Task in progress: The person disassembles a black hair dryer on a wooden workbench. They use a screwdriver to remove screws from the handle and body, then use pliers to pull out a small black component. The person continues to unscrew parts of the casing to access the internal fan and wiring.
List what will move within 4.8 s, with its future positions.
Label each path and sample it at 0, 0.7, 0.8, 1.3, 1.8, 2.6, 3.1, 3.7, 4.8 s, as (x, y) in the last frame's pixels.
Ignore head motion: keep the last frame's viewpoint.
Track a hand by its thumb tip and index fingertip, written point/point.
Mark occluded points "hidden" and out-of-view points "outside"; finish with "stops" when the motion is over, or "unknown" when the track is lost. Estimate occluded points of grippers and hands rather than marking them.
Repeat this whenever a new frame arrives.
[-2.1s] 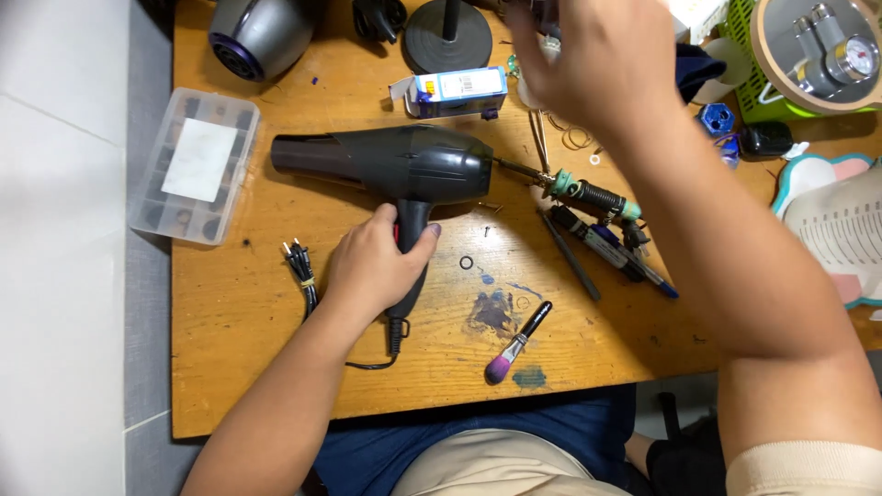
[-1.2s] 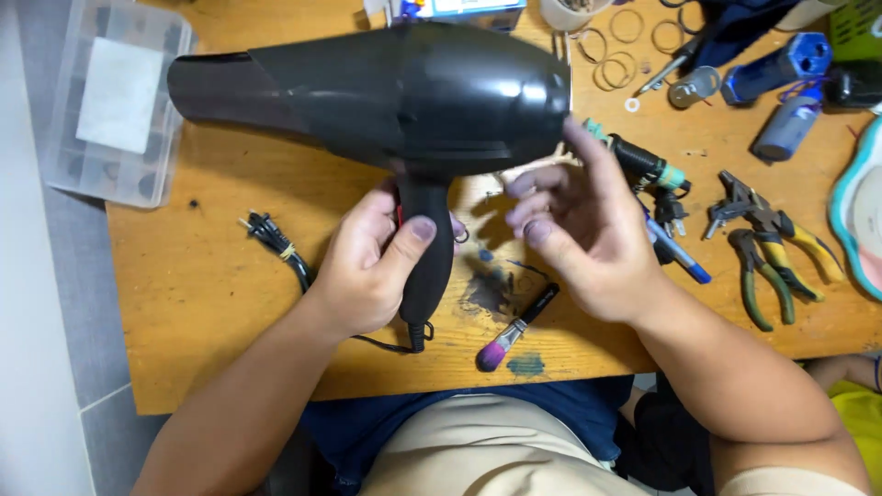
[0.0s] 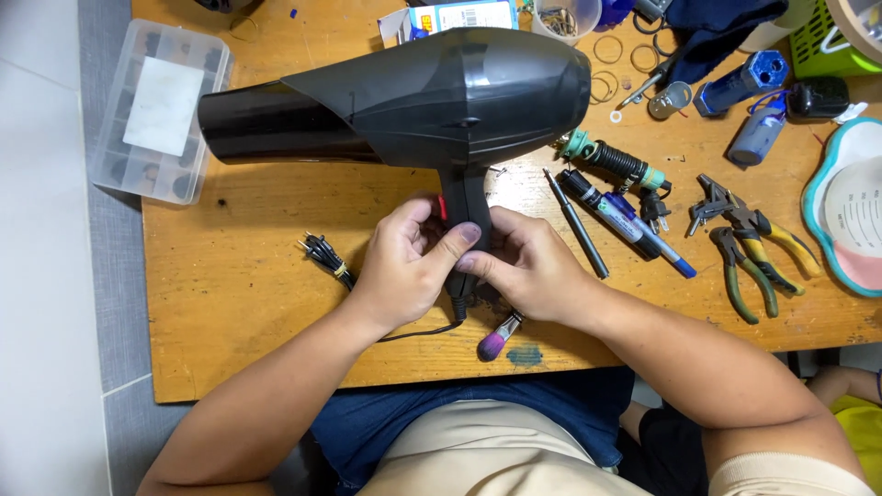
black hair dryer body with blue fan: (400, 107) (399, 108) (399, 109) (401, 113) (404, 113) (470, 159) (481, 180) (485, 177) (474, 195)
black hair dryer rear cover: (524, 94) (525, 95) (525, 96) (526, 102) (524, 98) (566, 197) (564, 208) (574, 212) (581, 237)
left hand: (478, 228)/(472, 224) (476, 232)/(469, 225) (477, 234)/(468, 225) (474, 232)/(471, 234) (471, 235)/(465, 236) (466, 291)/(456, 274) (467, 305)/(445, 295) (463, 305)/(447, 294) (477, 312)/(471, 301)
right hand: (460, 263)/(465, 244) (466, 262)/(467, 248) (467, 264)/(466, 248) (469, 266)/(467, 238) (474, 267)/(473, 240) (522, 264)/(552, 131) (509, 272)/(540, 150) (508, 266)/(542, 153) (546, 253)/(523, 195)

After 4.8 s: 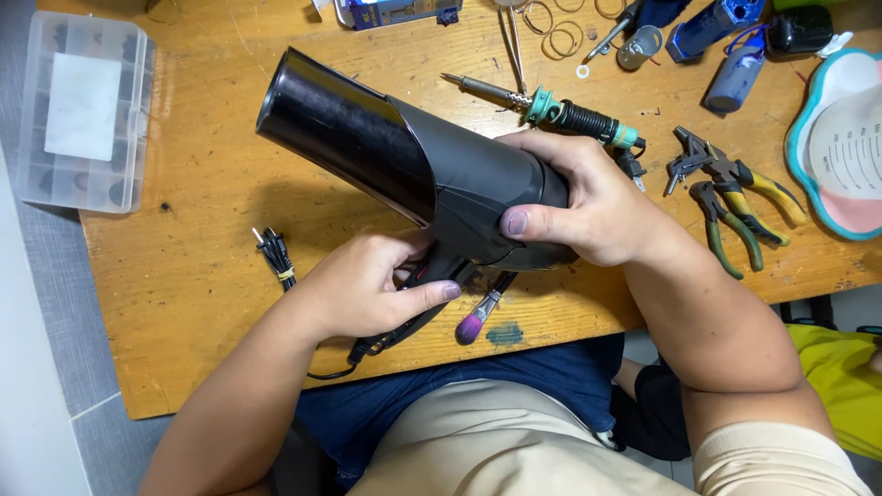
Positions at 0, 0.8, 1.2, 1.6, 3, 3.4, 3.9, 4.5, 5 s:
black hair dryer body with blue fan: (430, 168) (385, 139) (310, 96) (261, 104) (328, 113) (309, 124) (261, 133) (294, 136) (249, 118)
black hair dryer rear cover: (544, 214) (517, 214) (559, 197) (602, 170) hidden (380, 95) stops
left hand: (445, 294)/(440, 281) (430, 269)/(412, 276) (377, 227)/(392, 187) (316, 192)/(342, 136) (362, 194)/(408, 193) (376, 206)/(391, 142) (336, 197)/(331, 130) (325, 190)/(343, 124) (353, 191)/(357, 162)
right hand: (510, 230)/(484, 164) (520, 211)/(475, 139) (596, 213)/(539, 123) (645, 197)/(630, 128) (439, 251)/(433, 183) (461, 252)/(453, 213) (491, 200)/(481, 183) (521, 156)/(513, 134) (584, 110)/(583, 97)

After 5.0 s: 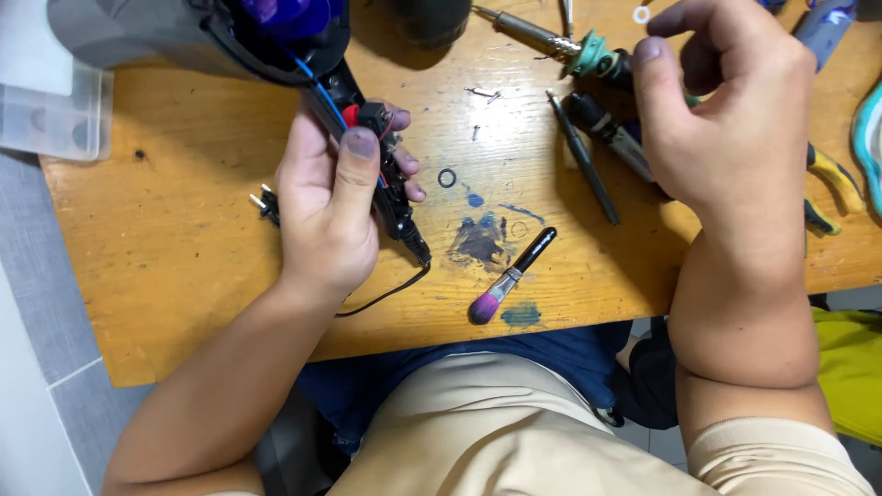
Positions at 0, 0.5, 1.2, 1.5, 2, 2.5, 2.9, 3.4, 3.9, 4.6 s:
black hair dryer body with blue fan: (241, 34) (265, 40) (274, 24) (191, 28) (227, 35) (251, 42) (262, 45) (286, 41) outside outside
slim dark screwdriver: (586, 163) (559, 143) (560, 110) (512, 174) (470, 213) (466, 215) (469, 215) (467, 214) (469, 210) (462, 213)
left hand: (369, 140)/(373, 103) (355, 148)/(371, 96) (336, 153)/(368, 102) (296, 133)/(332, 111) (305, 126)/(339, 98) (312, 125)/(343, 93) (323, 133)/(353, 87) (352, 133)/(363, 72) (360, 123)/(381, 60) (370, 117)/(370, 42)
right hand: (647, 56)/(648, 40) (577, 167)/(592, 146) (567, 134)/(549, 84) (519, 180)/(521, 161) (490, 215)/(482, 200) (487, 218)/(480, 203) (491, 217)/(484, 203) (484, 220)/(480, 202) (478, 218)/(479, 204) (472, 218)/(476, 201)

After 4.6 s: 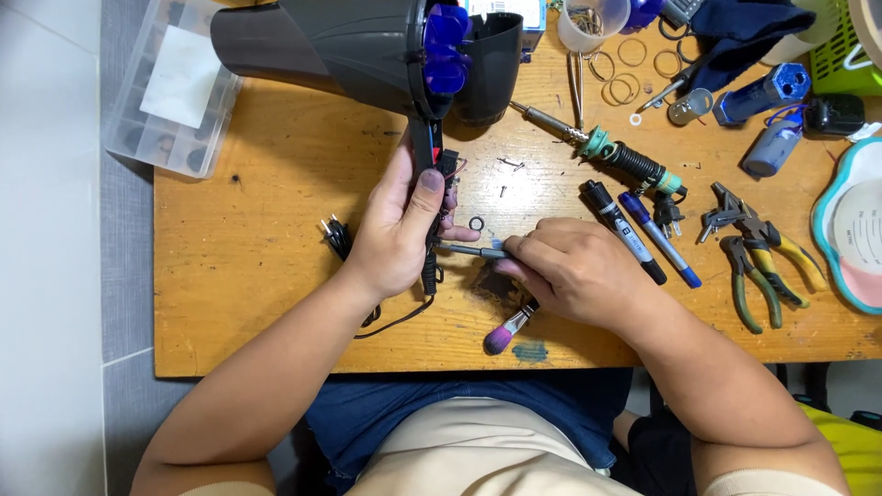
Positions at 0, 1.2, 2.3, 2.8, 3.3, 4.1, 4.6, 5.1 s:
left hand: (436, 170)/(438, 122) (455, 186)/(463, 155) (448, 177)/(451, 133) (447, 176)/(450, 132) (444, 175)/(449, 135) (449, 174)/(447, 130) (456, 177)/(464, 144) (455, 173)/(467, 159)
right hand: (503, 260)/(507, 247) (504, 266)/(508, 267) (505, 259)/(499, 253) (506, 263)/(501, 247) (503, 264)/(501, 240) (506, 258)/(508, 251) (504, 264)/(510, 240) (507, 252)/(510, 234)

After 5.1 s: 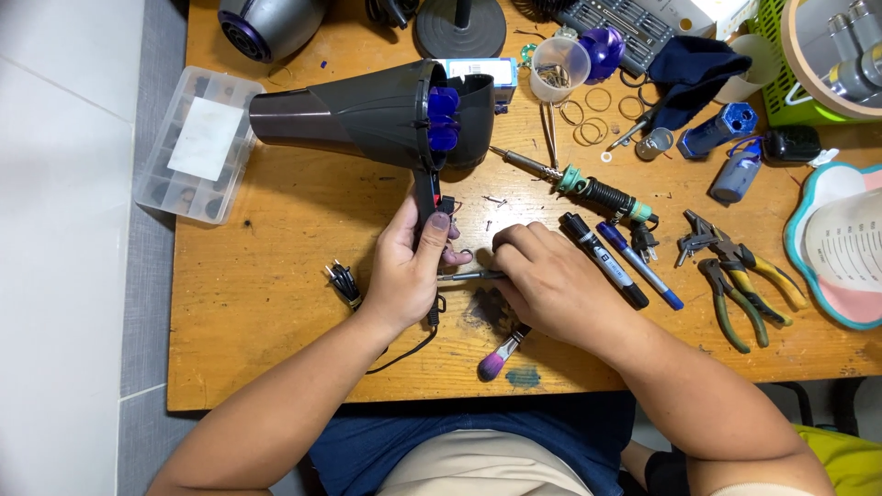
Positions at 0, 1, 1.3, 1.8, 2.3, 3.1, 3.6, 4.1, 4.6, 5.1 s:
black hair dryer body with blue fan: (378, 116) (343, 134) (360, 118) (367, 116) (368, 120) (361, 125) (363, 148) (367, 154) (375, 154) (372, 146)
slim dark screwdriver: (489, 274) (478, 277) (476, 275) (481, 278) (479, 278) (479, 283) (474, 284) (473, 283) (483, 290) (475, 284)
left hand: (441, 211)/(453, 201) (409, 210)/(423, 190) (430, 215)/(442, 206) (435, 217)/(446, 210) (437, 218)/(444, 198) (431, 219)/(437, 195) (434, 223)/(427, 187) (430, 225)/(427, 189) (448, 245)/(453, 215) (446, 241)/(451, 232)
right hand: (495, 280)/(496, 264) (487, 281)/(482, 267) (487, 281)/(483, 270) (485, 283)/(486, 269) (486, 285)/(486, 269) (483, 295)/(483, 271) (472, 293)/(473, 271) (474, 290)/(472, 274) (460, 307)/(447, 292) (454, 307)/(459, 301)

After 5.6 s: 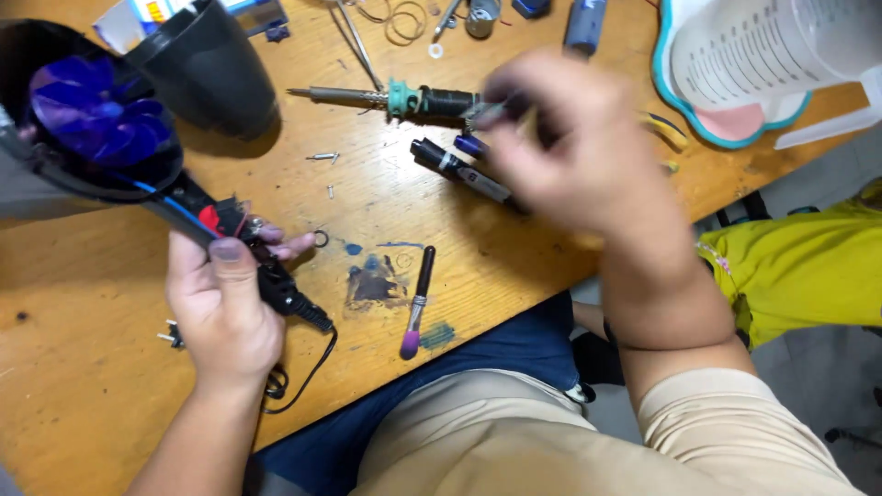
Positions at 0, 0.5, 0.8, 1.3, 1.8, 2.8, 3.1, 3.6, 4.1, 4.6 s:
black hair dryer body with blue fan: (62, 145) (84, 134) (87, 133) (44, 140) (15, 178) (29, 183) (26, 184) (20, 184) (25, 187) (34, 191)
slim dark screwdriver: (503, 110) (554, 102) (630, 95) (502, 149) (338, 146) (408, 79) (376, 93) (410, 58) (405, 158) (401, 157)
small black component with metal leads: (567, 110) (586, 101) (597, 96) (489, 156) (334, 161) (350, 116) (360, 131) (373, 161) (369, 157) (370, 170)
right hand: (489, 133)/(481, 113) (550, 112)/(552, 102) (628, 55)/(623, 54) (497, 166)/(486, 154) (354, 153)/(350, 136) (390, 90)/(378, 80) (372, 112)/(366, 101) (391, 78)/(387, 80) (404, 174)/(401, 157) (400, 171)/(384, 148)

